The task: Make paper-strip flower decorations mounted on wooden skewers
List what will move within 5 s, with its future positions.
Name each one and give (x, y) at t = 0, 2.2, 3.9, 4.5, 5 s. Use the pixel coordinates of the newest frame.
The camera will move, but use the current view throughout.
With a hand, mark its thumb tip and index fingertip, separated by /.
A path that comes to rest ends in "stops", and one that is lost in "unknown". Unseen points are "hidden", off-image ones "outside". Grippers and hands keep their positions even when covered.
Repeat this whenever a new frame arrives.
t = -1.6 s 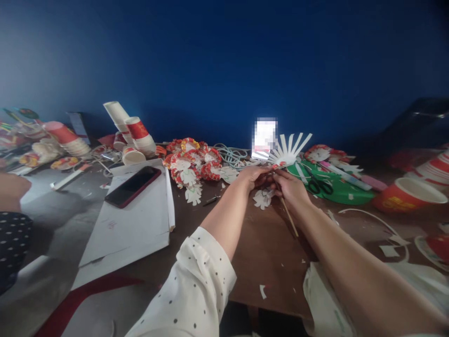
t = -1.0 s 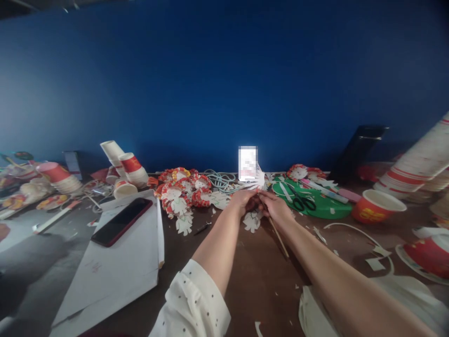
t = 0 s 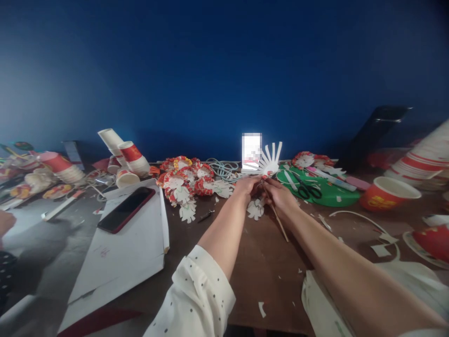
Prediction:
white and red paper cup flower with cut strips: (269, 165) (264, 167) (255, 166) (262, 169) (260, 175)
left hand: (265, 175)/(261, 177) (261, 178)/(260, 178) (249, 162)/(255, 175) (254, 176)/(252, 174) unknown

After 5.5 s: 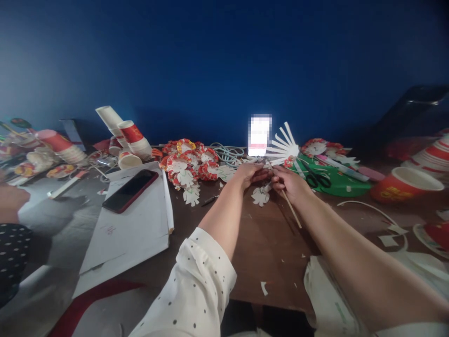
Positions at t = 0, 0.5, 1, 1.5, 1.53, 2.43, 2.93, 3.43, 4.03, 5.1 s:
white and red paper cup flower with cut strips: (287, 152) (277, 157) (278, 153) (271, 156) (271, 156) (276, 160) stops
wooden skewer: (287, 204) (286, 204) (288, 204) (287, 205) (286, 205) (281, 206) (282, 207) (282, 206) (282, 207) (281, 211)

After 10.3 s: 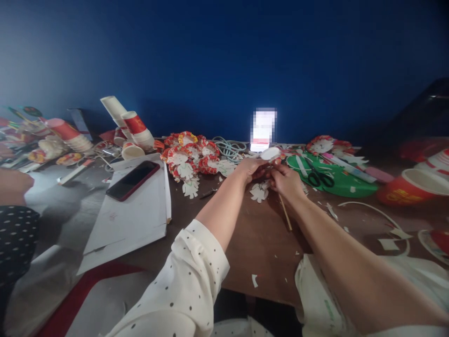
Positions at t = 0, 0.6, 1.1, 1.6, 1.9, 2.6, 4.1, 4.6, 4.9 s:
right hand: (268, 169)/(264, 166) (266, 170)/(267, 165) (264, 171)/(261, 166) (266, 170)/(263, 167) (271, 166)/(271, 161) (270, 166)/(265, 169) (269, 167)/(266, 165) (267, 167)/(267, 165) (267, 165)/(270, 167)

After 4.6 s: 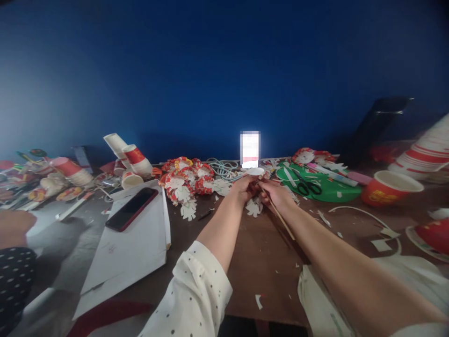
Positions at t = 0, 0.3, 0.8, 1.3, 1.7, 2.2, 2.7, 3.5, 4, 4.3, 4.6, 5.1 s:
white and red paper cup flower with cut strips: (256, 172) (255, 174) (256, 172) (256, 173) (256, 172) (255, 173) (256, 172) (254, 172) (259, 165) (260, 165) (266, 165) (272, 164)
right hand: (258, 183)/(257, 181) (257, 181)/(260, 183) (260, 182)/(262, 181) (261, 181)/(263, 184) (262, 182)/(260, 183) (263, 185)/(260, 190) (259, 184)/(261, 183) (257, 182)/(258, 179) (258, 183)/(260, 179) (258, 182)/(261, 179) (262, 179)/(263, 177) (264, 177)/(268, 176)

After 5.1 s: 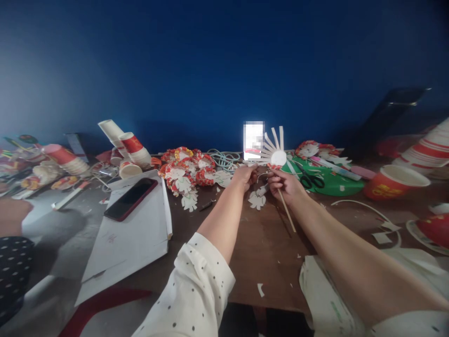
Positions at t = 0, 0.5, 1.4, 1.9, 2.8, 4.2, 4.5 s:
white and red paper cup flower with cut strips: (276, 155) (271, 160) (283, 166) (285, 165) (284, 165) (279, 165) (277, 165)
left hand: (259, 163)/(256, 165) (259, 166)/(258, 166) (265, 168)/(264, 169) stops
right hand: (268, 169)/(272, 168) (264, 173)/(265, 170) (265, 173)/(268, 171) (264, 172)/(266, 169) (264, 175)/(260, 176) stops

